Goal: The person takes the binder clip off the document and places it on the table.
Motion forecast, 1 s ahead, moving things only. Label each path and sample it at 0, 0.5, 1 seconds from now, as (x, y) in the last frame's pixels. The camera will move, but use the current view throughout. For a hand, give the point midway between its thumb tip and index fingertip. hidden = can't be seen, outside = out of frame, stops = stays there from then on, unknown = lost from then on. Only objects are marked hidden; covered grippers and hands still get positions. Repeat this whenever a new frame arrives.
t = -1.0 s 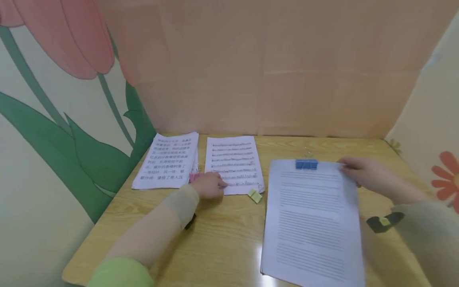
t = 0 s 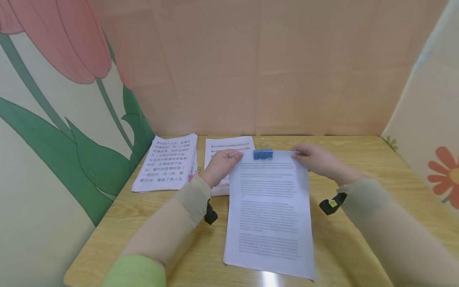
printed text document stack: (270, 210) (266, 205) (268, 201)
right hand: (300, 156) (298, 151) (279, 135)

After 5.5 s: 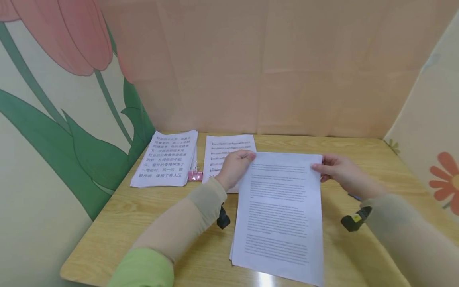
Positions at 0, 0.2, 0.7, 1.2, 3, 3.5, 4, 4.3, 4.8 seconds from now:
printed text document stack: (279, 214) (280, 214) (290, 217) (317, 221) (314, 215) (311, 200) (311, 178) (315, 174) (322, 170)
left hand: (265, 155) (266, 156) (275, 159) (294, 167) (303, 261) (301, 240) (301, 214) (287, 198) (267, 193)
right hand: (319, 166) (319, 167) (326, 169) (345, 176) unknown

